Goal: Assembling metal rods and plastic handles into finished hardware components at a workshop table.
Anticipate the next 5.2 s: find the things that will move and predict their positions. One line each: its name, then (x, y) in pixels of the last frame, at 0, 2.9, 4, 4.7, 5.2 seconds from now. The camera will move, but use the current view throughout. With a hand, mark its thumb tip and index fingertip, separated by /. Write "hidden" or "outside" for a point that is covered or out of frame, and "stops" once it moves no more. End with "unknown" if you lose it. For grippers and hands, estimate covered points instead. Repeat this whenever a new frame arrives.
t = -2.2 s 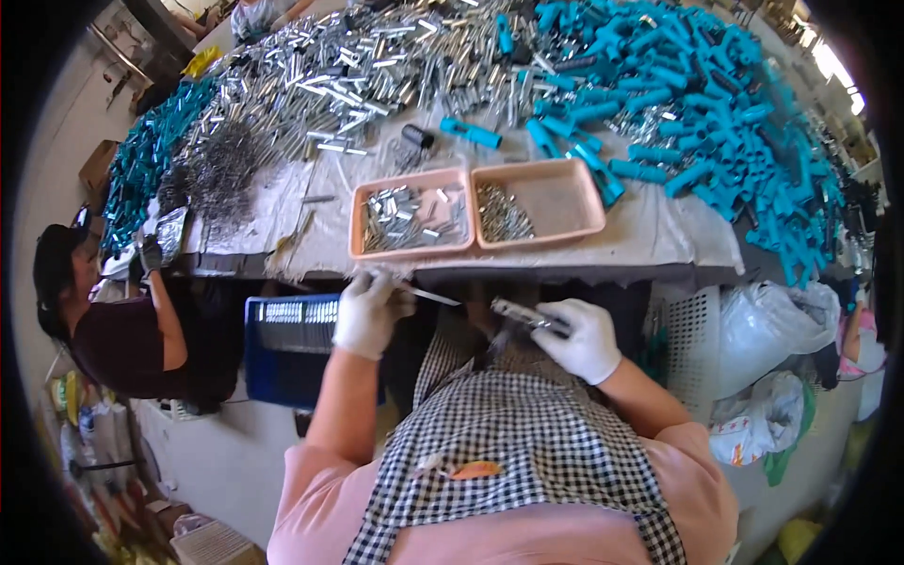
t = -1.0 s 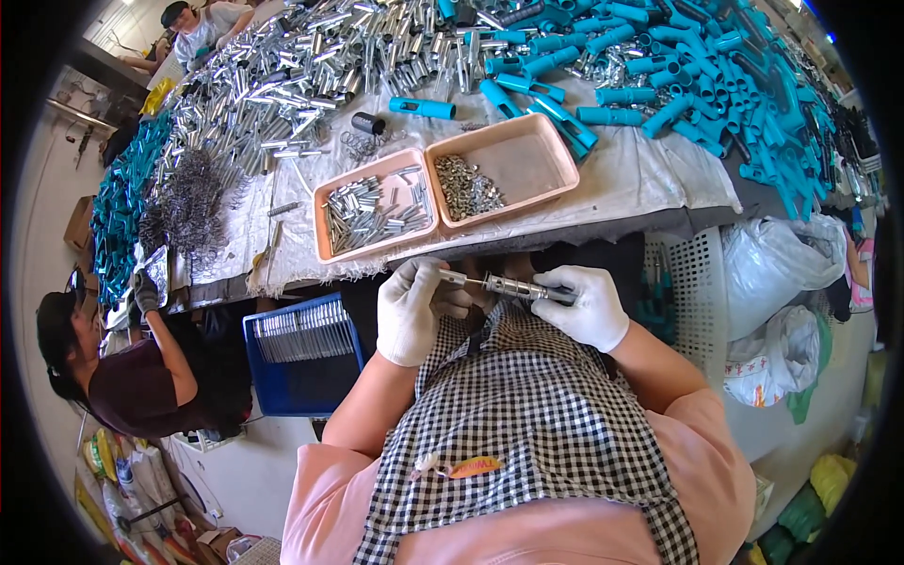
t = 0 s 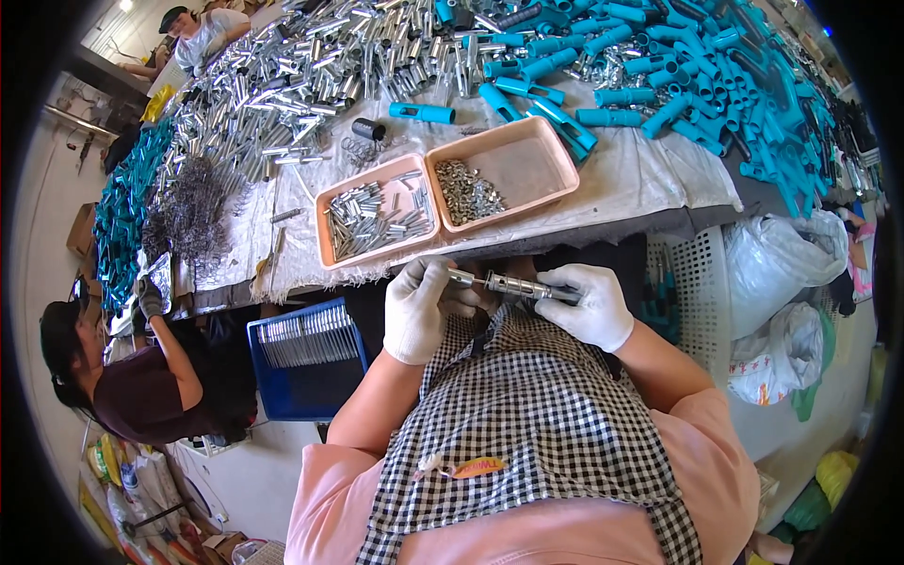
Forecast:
teal slotted plastic sleeve: (421, 113) (485, 300) (524, 304) (513, 315) (529, 316)
left hand: (436, 261)/(453, 265) (453, 303)/(457, 275) (499, 309)/(493, 302) (505, 342)/(495, 312) (516, 336)/(506, 314)
right hand: (540, 307)/(544, 281) (494, 323)/(491, 295) (512, 328)/(519, 294) (517, 343)/(517, 308) (524, 339)/(531, 310)

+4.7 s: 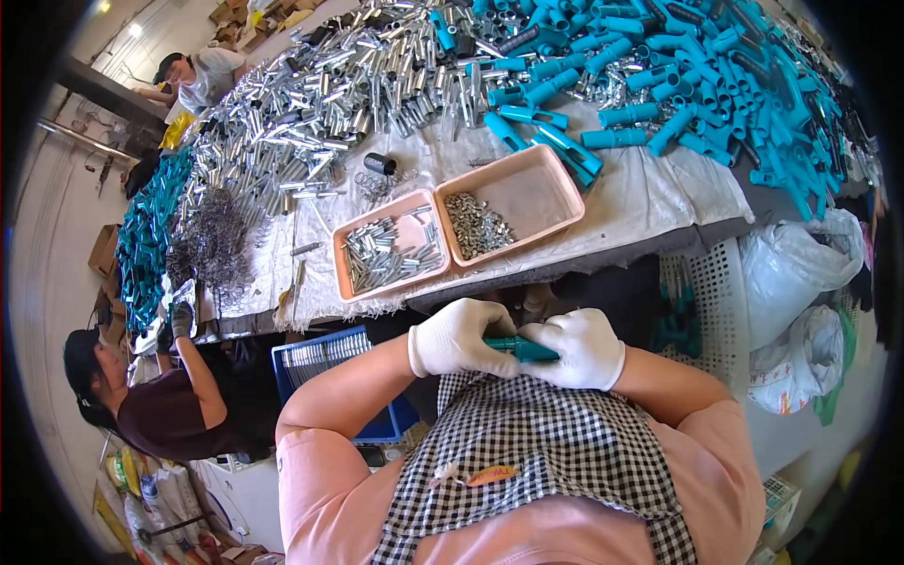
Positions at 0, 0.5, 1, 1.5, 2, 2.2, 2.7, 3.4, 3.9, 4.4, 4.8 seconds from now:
slotted metal tube: hidden hidden hidden hidden hidden hidden (563, 352) (601, 284) (593, 285) (575, 325) (579, 323)
teal slotted plastic sleeve: (518, 347) (530, 348) (568, 345) (653, 213) (616, 244) (559, 321) (518, 352) (549, 261) (543, 262) (541, 313) (545, 324)
left hand: (513, 372)/(505, 341) (523, 365)/(516, 343) (536, 355)/(551, 326) (524, 325)/(525, 306) (529, 325)/(523, 282) (544, 342)/(525, 277) (508, 376)/(496, 348) (482, 237)/(479, 236) (476, 217)/(475, 210) (516, 322)/(516, 303) (505, 337)/(521, 307)
right hand: (526, 371)/(525, 338) (533, 367)/(540, 339) (578, 359)/(563, 330) (657, 256)/(665, 225) (635, 284)/(642, 247) (601, 342)/(593, 305) (544, 366)/(534, 336) (581, 299)/(576, 265) (577, 293)/(573, 263) (555, 338)/(552, 304) (567, 343)/(543, 317)

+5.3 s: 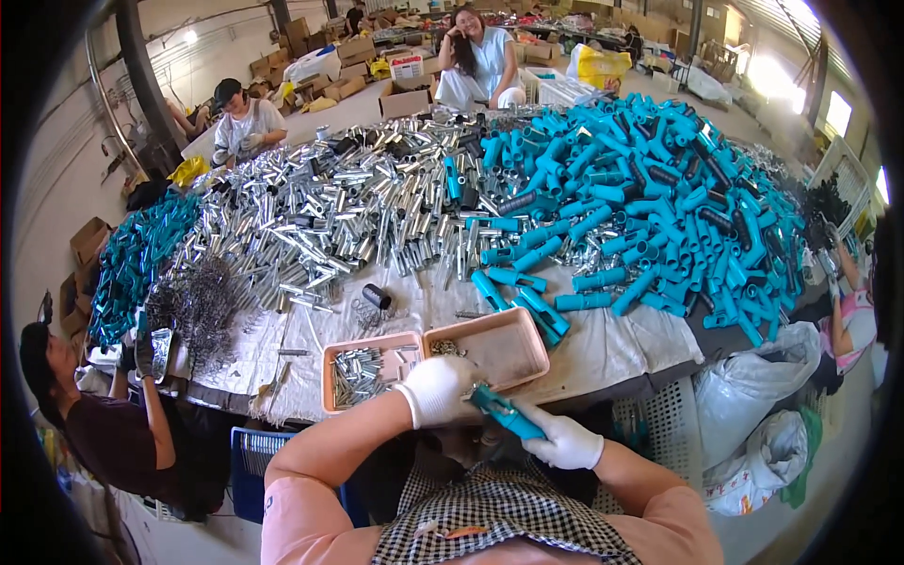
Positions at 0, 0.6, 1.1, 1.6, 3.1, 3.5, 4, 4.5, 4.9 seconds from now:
slotted metal tube: (541, 452) (547, 450) (541, 468) hidden (494, 491) hidden hidden hidden hidden
teal slotted plastic sleeve: (506, 412) (514, 395) (506, 430) (499, 462) (457, 460) (452, 459) (449, 465) (449, 414) (474, 443)
black plastic sleeve: (376, 297) (376, 297) (376, 297) (376, 297) (425, 428) (444, 434) (442, 429) (449, 407) (476, 440)
metal coil spring: (469, 315) (469, 315) (469, 315) (469, 315) (469, 315) (469, 315) (472, 307) (492, 348) hidden
left hand: (470, 414)/(471, 385) (459, 367)/(456, 361) (482, 429)/(481, 420) (472, 470)/(472, 450) (416, 414)/(424, 390) (433, 400)/(447, 406) (455, 437)/(467, 440) (468, 435)/(459, 427) (486, 460)/(483, 442)
right hand: (527, 447)/(515, 400) (533, 427)/(520, 394) (519, 446)/(497, 420) (511, 480)/(489, 444) (476, 463)/(451, 447) (453, 477)/(449, 464) (474, 309)/(475, 300) (489, 352)/(488, 346) (493, 440)/(476, 411)

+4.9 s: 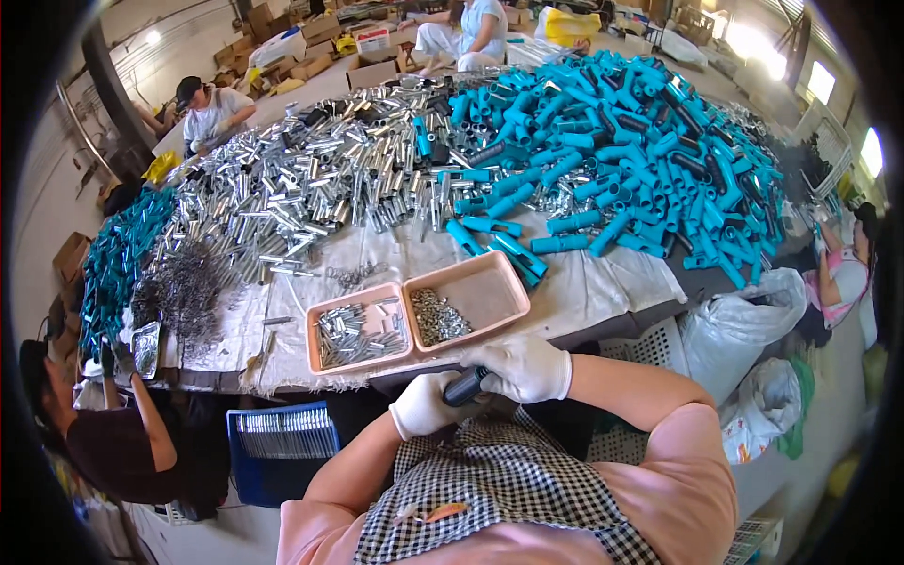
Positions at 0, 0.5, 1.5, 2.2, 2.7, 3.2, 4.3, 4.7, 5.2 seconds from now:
teal slotted plastic sleeve: (463, 391) (434, 322) (442, 344) hidden hidden hidden hidden hidden hidden
black plastic sleeve: (465, 387) (427, 325) (438, 322) (416, 354) (426, 371) (427, 372) (422, 368) (418, 365) (404, 371)
metal coil spring: hidden hidden (471, 298) (463, 338) (460, 359) (463, 358) (461, 356) (457, 349) (444, 354)
teal pistol-grip handle: hidden hidden (508, 147) (522, 324) (506, 345) (508, 343) (515, 341) (511, 337) (496, 339)
left hand: (477, 407)/(472, 390) (444, 356)/(429, 341) (459, 348)/(449, 338) (416, 363)/(405, 349) (421, 382)/(410, 366) (422, 385)/(414, 367) (418, 380)/(406, 365) (412, 380)/(400, 363) (405, 382)/(393, 366)
right hand: (481, 383)/(461, 353) (450, 363)/(432, 350) (508, 169)/(517, 156) (522, 334)/(503, 313) (505, 373)/(489, 344) (504, 369)/(490, 338) (509, 368)/(491, 339) (502, 365)/(491, 336) (491, 367)/(476, 335)

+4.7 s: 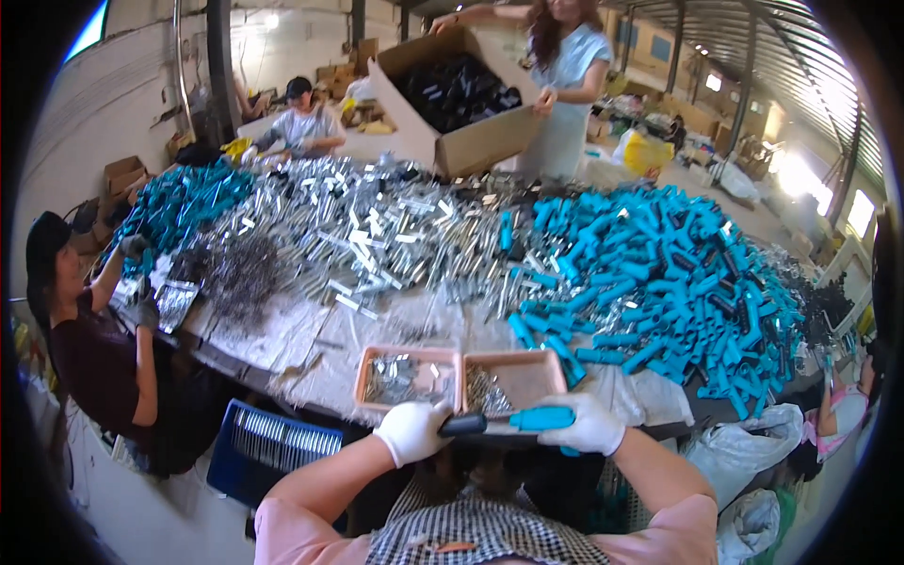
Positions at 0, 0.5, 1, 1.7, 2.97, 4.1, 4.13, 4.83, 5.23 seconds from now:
black plastic sleeve: (463, 424) (452, 425) (451, 433) (454, 445) (475, 401) (482, 463) (478, 465) (460, 443) (423, 396)
teal pistol-grip handle: (549, 420) (539, 417) (511, 416) (504, 438) (530, 394) (529, 457) (527, 453) (503, 449) (456, 428)
left hand: (448, 436)/(441, 419) (444, 436)/(435, 420) (427, 440)/(425, 425) (438, 457)/(438, 444) (475, 437)/(466, 422) (472, 486)/(470, 471) (469, 486)/(468, 470) (438, 442)/(438, 430) (381, 348)/(390, 351)
right hand: (537, 441)/(531, 415) (529, 439)/(522, 411) (507, 436)/(497, 412) (500, 454)/(482, 434) (566, 406)/(559, 381) (525, 455)/(518, 426) (521, 468)/(512, 437) (500, 463)/(480, 427) (448, 439)/(449, 399)

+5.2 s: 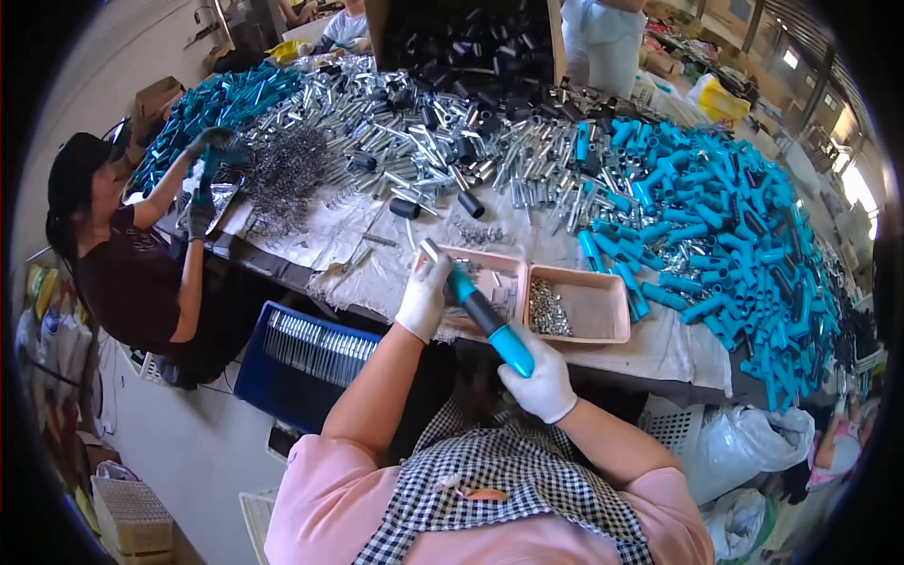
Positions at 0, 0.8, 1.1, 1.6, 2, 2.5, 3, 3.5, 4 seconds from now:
slotted metal tube: (431, 250) (410, 189) (449, 119) (477, 96) (512, 70) (519, 180) (464, 238) (474, 240) (496, 276)
teal slotted plastic sleeve: (462, 287) (440, 208) (467, 130) (493, 106) (535, 82) (553, 205) (506, 264) (508, 279) (503, 306)
black plastic sleeve: (483, 314) (469, 233) (487, 143) (509, 118) (558, 95) (588, 236) (543, 291) (540, 313) hidden
teal pistol-grip handle: (516, 355) (510, 270) (514, 170) (529, 144) (590, 133) (622, 288) (586, 337) (572, 364) (523, 340)
left hand: (443, 254)/(451, 259) (384, 229)/(341, 214) (384, 187)/(336, 173) (384, 192)/(345, 176) (373, 164)/(345, 158) (305, 379)/(298, 380) (350, 419)/(341, 415) (460, 237)/(450, 213) (503, 285)/(502, 290)
right hand: (504, 366)/(513, 321) (501, 270)/(494, 242) (504, 171)/(504, 152) (517, 139)/(528, 124) (581, 121)/(568, 124) (633, 276)/(615, 275) (587, 334)/(577, 306) (579, 362)/(554, 341) (554, 346)/(547, 325)

